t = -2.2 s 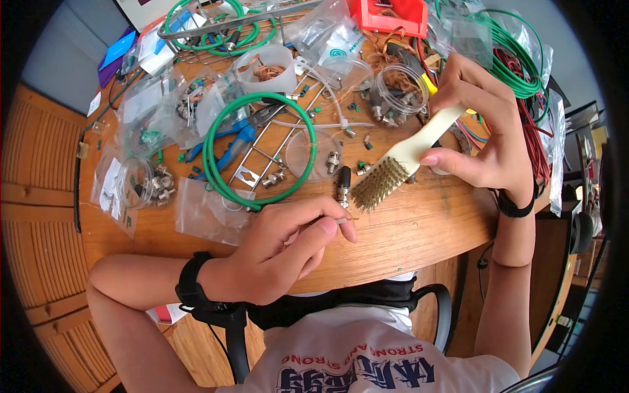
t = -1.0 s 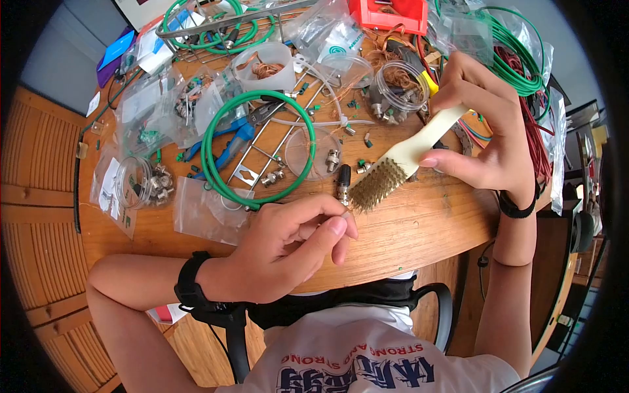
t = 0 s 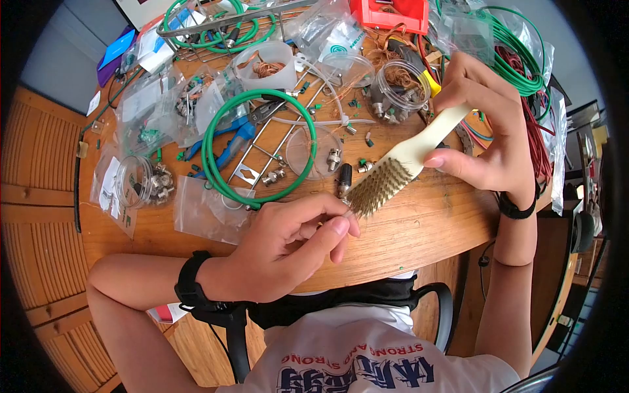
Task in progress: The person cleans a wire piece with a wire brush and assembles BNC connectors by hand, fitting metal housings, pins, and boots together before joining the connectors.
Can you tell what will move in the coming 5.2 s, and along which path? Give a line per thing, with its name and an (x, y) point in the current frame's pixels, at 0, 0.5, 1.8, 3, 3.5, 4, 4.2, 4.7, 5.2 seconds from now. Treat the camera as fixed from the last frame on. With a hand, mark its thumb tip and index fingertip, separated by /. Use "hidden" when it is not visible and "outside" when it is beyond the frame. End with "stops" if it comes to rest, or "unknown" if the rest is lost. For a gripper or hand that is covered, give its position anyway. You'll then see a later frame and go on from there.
white-handled brass wire brush: (409, 157) (410, 150) (403, 154) (393, 122) stops
silver BNC connector with protruding wire: (334, 220) (334, 221) (335, 220) hidden hidden hidden hidden (341, 232) (323, 235)
black knob with metal tip: hidden hidden hidden (453, 158) (440, 148) (461, 189) (413, 192) (378, 196) (375, 215)
left hand: (339, 221)/(352, 231) (338, 223)/(351, 231) (338, 225)/(346, 233) (345, 223)/(350, 239) (352, 226)/(359, 234) (350, 228)/(361, 233) (350, 231)/(364, 236) (346, 237)/(362, 246) (348, 233)/(352, 244)
right hand: (425, 171)/(447, 113) (426, 163)/(449, 107) (421, 165)/(444, 112) (438, 127)/(447, 113) (448, 161)/(440, 142) (453, 204)/(452, 171) (416, 206)/(402, 182) (385, 200)/(371, 192) (379, 223)/(369, 212)

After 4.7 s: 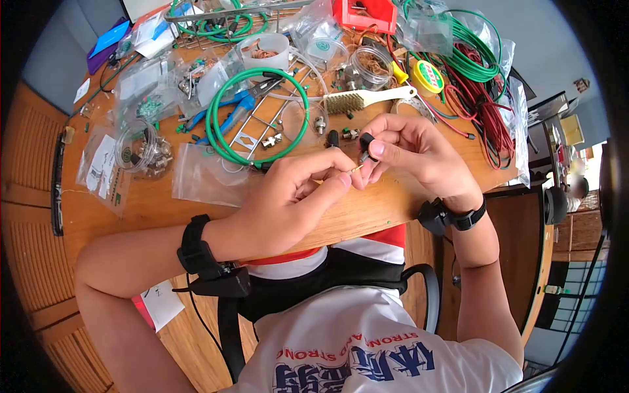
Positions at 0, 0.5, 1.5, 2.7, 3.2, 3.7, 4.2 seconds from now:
silver BNC connector with protruding wire: (339, 176) (322, 182) hidden hidden hidden (334, 174) (338, 176)
black knob with metal tip: (367, 143) (367, 157) (387, 165) (393, 162) stops
silver BNC connector housing: hidden hidden (426, 130) (423, 118) (375, 145) (384, 151) (370, 155)
left hand: (345, 177)/(358, 188) (345, 177)/(348, 190) (343, 186)/(345, 205) (346, 178)/(354, 189) (340, 180)/(350, 188) (333, 176)/(345, 180) (338, 177)/(348, 184)
right hand: (374, 144)/(360, 143) (372, 160)/(361, 156) (391, 176)/(395, 163) (431, 128)/(430, 116) (386, 150)/(379, 135) (387, 155)/(382, 140) (375, 160)/(372, 141)

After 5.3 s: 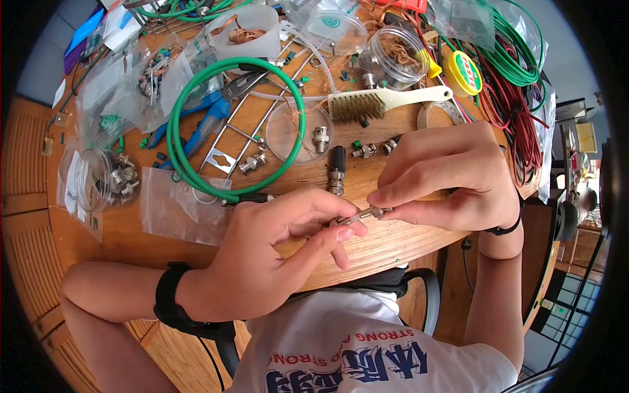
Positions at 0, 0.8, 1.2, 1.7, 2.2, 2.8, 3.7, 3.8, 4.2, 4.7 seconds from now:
silver BNC connector housing: (374, 211) (376, 215) (370, 213) (377, 224) (391, 207) (374, 220) (373, 216) (373, 215) (374, 216) (372, 222)
left hand: (335, 232)/(346, 216) (343, 235)/(352, 212) (339, 238)/(344, 215) (343, 247)/(349, 212) (337, 234)/(349, 205) (334, 237)/(346, 215) (352, 240)/(355, 236) (351, 239)/(354, 235) (354, 239)/(356, 234) (351, 241)/(351, 240)
right hand: (387, 218)/(383, 199) (386, 243)/(395, 210) (377, 223)/(384, 200) (383, 239)/(386, 210) (398, 217)/(403, 196) (386, 232)/(391, 207) (406, 195)/(401, 176) (408, 188)/(403, 168) (408, 210)/(404, 190) (400, 203)/(396, 181)

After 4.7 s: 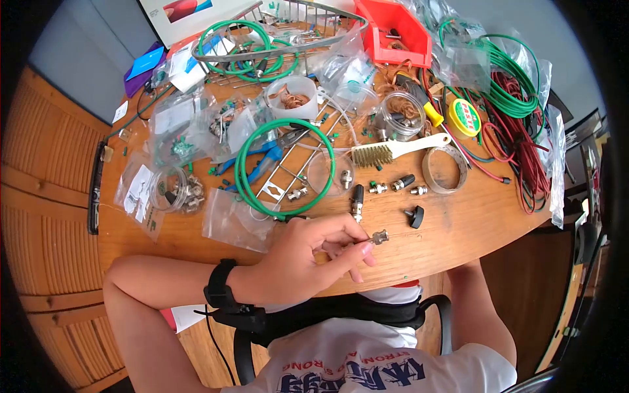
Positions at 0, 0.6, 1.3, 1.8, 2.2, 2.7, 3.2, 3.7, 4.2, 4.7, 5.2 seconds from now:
silver BNC connector with protruding wire: (355, 244) (357, 246) hidden hidden hidden (352, 235) (352, 228) stops
silver BNC connector housing: (379, 237) (380, 239) (381, 239) (380, 237) (378, 231) (380, 227) (380, 215) (382, 211) (379, 216) stops
left hand: (362, 249)/(363, 249) (364, 252)/(366, 251) (365, 251)/(366, 251) (364, 249)/(364, 251) (362, 246)/(362, 245) (355, 244)/(365, 235) (354, 233)/(361, 229) (354, 233)/(360, 229) (354, 239)/(360, 232) stops
right hand: (416, 237)/(412, 217) (415, 221)/(411, 199) (415, 227)/(413, 204) (421, 319)/(407, 303) (404, 241)/(397, 212) (386, 239)/(386, 213) (383, 228)/(381, 201) (386, 221)/(380, 197) (385, 225)/(377, 201) stops

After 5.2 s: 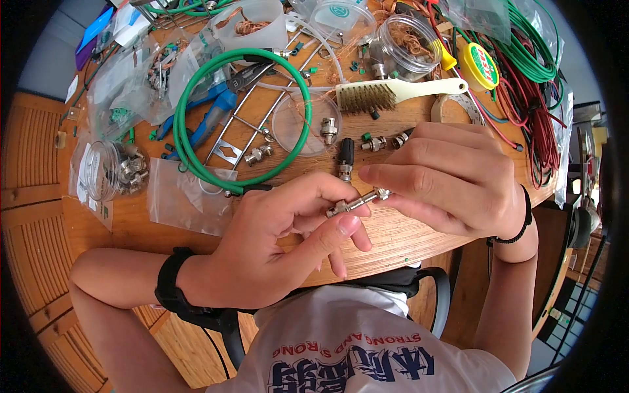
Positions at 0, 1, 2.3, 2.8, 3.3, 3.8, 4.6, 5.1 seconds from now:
silver BNC connector with protruding wire: (339, 208) (331, 226) hidden hidden hidden hidden hidden hidden
silver BNC connector housing: (379, 194) (380, 218) (375, 200) (376, 200) (374, 201) (375, 201) (379, 206) (381, 210)
left hand: (344, 223)/(351, 212) (345, 230)/(352, 231) (348, 220)/(355, 220) stops
right hand: (389, 204)/(378, 171) (388, 217)/(380, 190) (449, 227)/(458, 201) outside unknown

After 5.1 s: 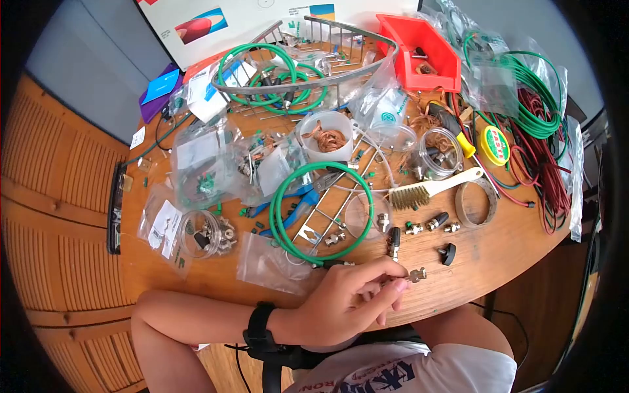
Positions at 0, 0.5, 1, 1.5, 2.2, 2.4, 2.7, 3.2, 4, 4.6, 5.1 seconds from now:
silver BNC connector housing: (452, 227) (452, 227) (452, 227) (452, 227) (452, 227) (452, 227) (452, 227) (452, 227) (452, 227) (456, 229) (436, 267)
right hand: (365, 273)/(364, 268) (353, 283)/(353, 278) (351, 288)/(352, 284) (354, 300)/(354, 295) (379, 316)/(379, 312) (401, 342)/(401, 338) (529, 330)/(529, 318) (464, 183)/(491, 192) (460, 233)/(459, 215) (467, 232)/(463, 220) (444, 263)/(445, 256)

